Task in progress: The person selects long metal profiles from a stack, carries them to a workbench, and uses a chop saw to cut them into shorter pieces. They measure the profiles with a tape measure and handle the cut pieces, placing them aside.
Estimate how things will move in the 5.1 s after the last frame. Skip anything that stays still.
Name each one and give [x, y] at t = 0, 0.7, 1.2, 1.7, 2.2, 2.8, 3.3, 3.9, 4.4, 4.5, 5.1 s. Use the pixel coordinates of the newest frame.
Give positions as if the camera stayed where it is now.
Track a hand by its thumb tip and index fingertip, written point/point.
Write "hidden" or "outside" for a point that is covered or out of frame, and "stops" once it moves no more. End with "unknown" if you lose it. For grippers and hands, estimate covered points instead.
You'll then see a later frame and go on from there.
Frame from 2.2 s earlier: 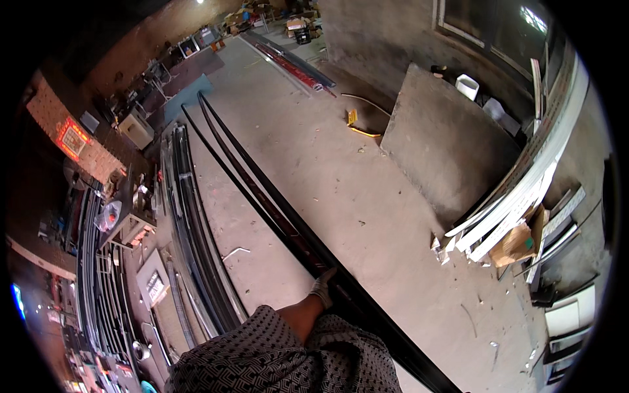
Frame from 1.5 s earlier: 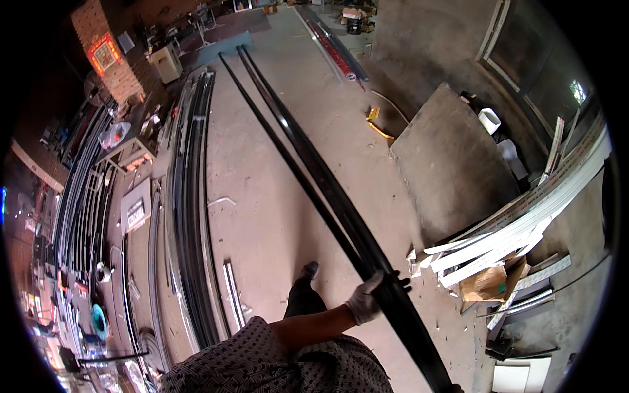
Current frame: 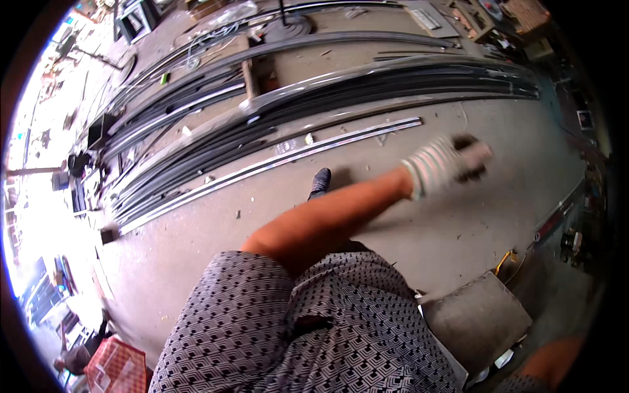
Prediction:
bundle of long dark metal profiles: [522, 234] [230, 79] [301, 124] [393, 126] [413, 74] [389, 98] [308, 152] [203, 198] [166, 189] [161, 191] [129, 203]
left hand: [486, 149]/[480, 152] [180, 99]/[198, 78] [128, 190]/[129, 173] [117, 182]/[123, 184] [99, 182]/[106, 171] [126, 206]/[134, 191] [156, 205]/[163, 194] [187, 200]/[191, 191] [145, 200]/[158, 193] [133, 206]/[148, 200] [163, 310]/[171, 307]

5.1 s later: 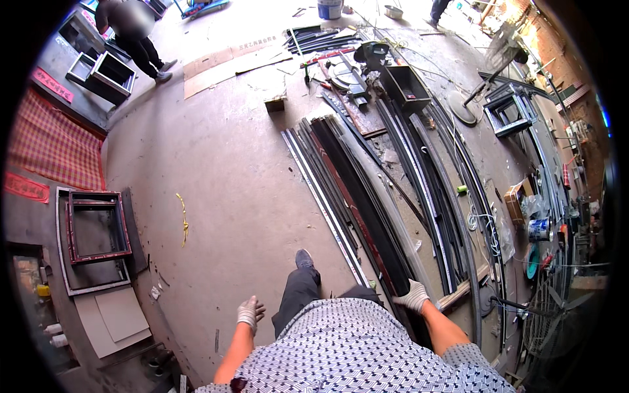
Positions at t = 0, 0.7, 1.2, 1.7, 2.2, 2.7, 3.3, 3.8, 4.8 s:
bundle of long dark metal profiles: [405, 290] [374, 244] [338, 120] [345, 83] [372, 89] [380, 105] [372, 124] [365, 141] [366, 142]
short dark gray metal profile: [356, 135] [356, 135] [356, 135] [356, 135] [356, 135] [356, 135] [356, 135] [345, 131] [351, 122]
left hand: [252, 294]/[256, 297] [267, 136]/[274, 146] [290, 72]/[304, 82] [308, 69]/[312, 84] [326, 73]/[321, 82] [333, 90]/[329, 94] [332, 110]/[328, 115] [321, 101]/[324, 101] [323, 97]/[325, 97]
right hand: [393, 298]/[400, 287] [363, 257]/[372, 246] [337, 175]/[351, 173] [324, 105]/[340, 107] [343, 112]/[350, 117] [347, 123]/[353, 126] [344, 138]/[350, 138] [339, 138]/[345, 142] [339, 130]/[341, 132]

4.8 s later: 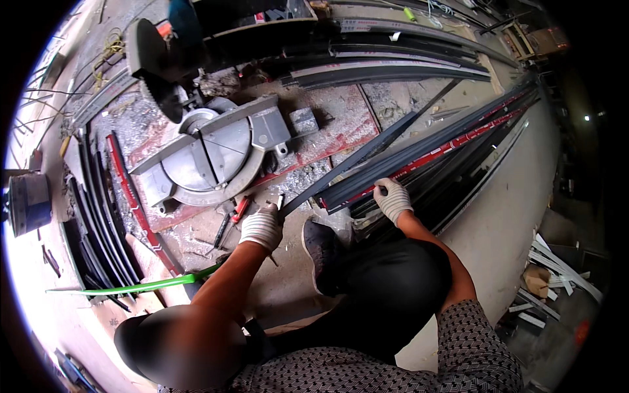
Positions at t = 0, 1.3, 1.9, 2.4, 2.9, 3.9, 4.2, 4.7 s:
bundle of long dark metal profiles: [452, 138] [452, 138] [452, 138] [452, 138] [452, 138] [425, 152] [426, 151] [423, 156]
short dark gray metal profile: [356, 157] [121, 178] [130, 183] [133, 190] stops
left hand: [281, 221]/[275, 214] [175, 239]/[176, 245] [174, 248]/[172, 249] [153, 250]/[153, 249] [181, 247]/[183, 245] [215, 278]/[213, 260] [218, 277]/[216, 257] [223, 280]/[219, 262]
right hand: [378, 187]/[380, 183] [380, 205]/[380, 204] [379, 207]/[380, 204] [378, 206]/[379, 203] [371, 191]/[374, 185] [360, 196]/[349, 178] [362, 194]/[351, 177] [358, 209]/[340, 178]

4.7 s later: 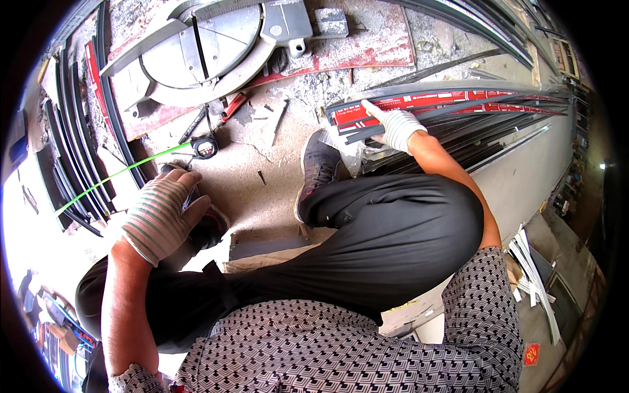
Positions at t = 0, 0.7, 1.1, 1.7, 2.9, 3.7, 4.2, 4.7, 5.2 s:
bundle of long dark metal profiles: [467, 103] [469, 106] [476, 111] [479, 116] [508, 136] stops
paired long gray profiles with red film: hidden hidden hidden hidden [545, 139] [533, 134] [516, 157] [517, 162] [518, 180]
left hand: [201, 202]/[199, 177] [203, 197]/[201, 174] [203, 199]/[199, 177] [239, 186]/[233, 169] [310, 165]/[313, 145] [223, 190]/[220, 166] [214, 193]/[220, 171] [213, 197]/[215, 176] [218, 201]/[221, 177]
right hand: [376, 135]/[363, 96] [378, 129]/[377, 114] [377, 139]/[378, 124] [388, 139]/[393, 124] [366, 142]/[360, 94] [316, 134]/[297, 79] [294, 171]/[290, 121] [290, 178]/[292, 125] [294, 208]/[288, 149]

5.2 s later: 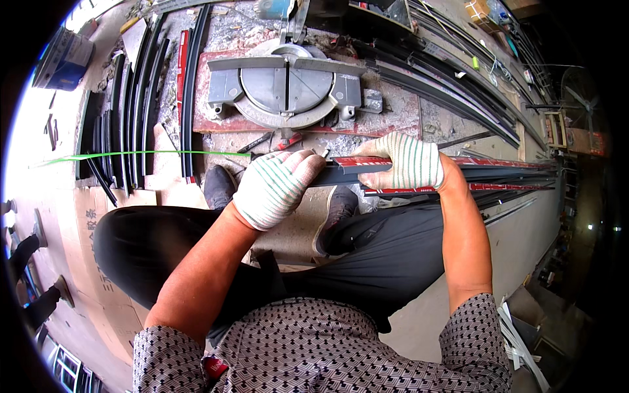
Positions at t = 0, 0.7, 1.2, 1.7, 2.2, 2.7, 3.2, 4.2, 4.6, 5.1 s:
paired long gray profiles with red film: [477, 167] [475, 166] [476, 166] [465, 165] [460, 163] [459, 165] [480, 165] [489, 168] [523, 171] [538, 165]
left hand: [303, 179]/[319, 160] [315, 192]/[316, 162] [310, 164]/[323, 150] [304, 166]/[322, 161] [297, 160]/[320, 161] [301, 169]/[320, 161] [284, 164]/[297, 158] [289, 163]/[279, 145] [242, 133]/[229, 127] [178, 156]/[176, 143]
right hand: [363, 185]/[356, 160] [361, 176]/[357, 150] [362, 174]/[360, 148] [341, 182]/[341, 151] [339, 178]/[338, 150] [338, 178]/[335, 152] [321, 171]/[318, 158] [308, 172]/[307, 134] [476, 126]/[477, 148] [490, 120]/[487, 122]

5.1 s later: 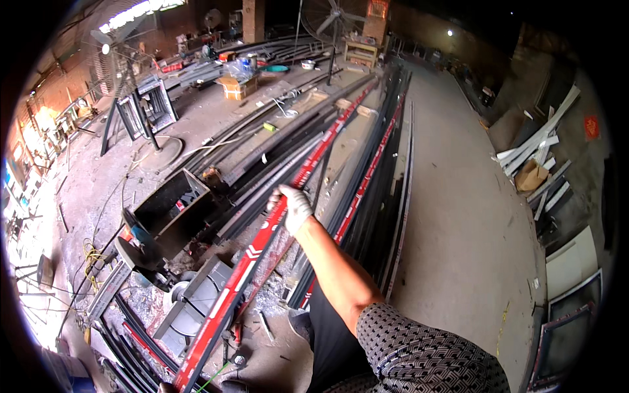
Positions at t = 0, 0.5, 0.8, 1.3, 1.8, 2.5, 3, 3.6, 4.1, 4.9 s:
paired long gray profiles with red film: [316, 157] [310, 165] [298, 171] [278, 210] [271, 215] [256, 216] [278, 204] [289, 196] [274, 208] [256, 201]
left hand: outside/[173, 390] [140, 374]/[134, 372] [148, 379]/[144, 376] [173, 386]/[166, 385] [192, 380]/[186, 377] [180, 368]/[174, 362] [181, 358]/[179, 356] [184, 364]/[181, 361] [182, 355]/[180, 353] [200, 314]/[192, 308]
right hand: [277, 184]/[276, 190] [256, 198]/[253, 204] [247, 205]/[244, 213] [265, 228]/[260, 233] [257, 278]/[242, 255] [256, 265]/[246, 260] [252, 260]/[246, 256] [253, 264]/[248, 261] [254, 259]/[248, 257] [243, 254]/[235, 249]

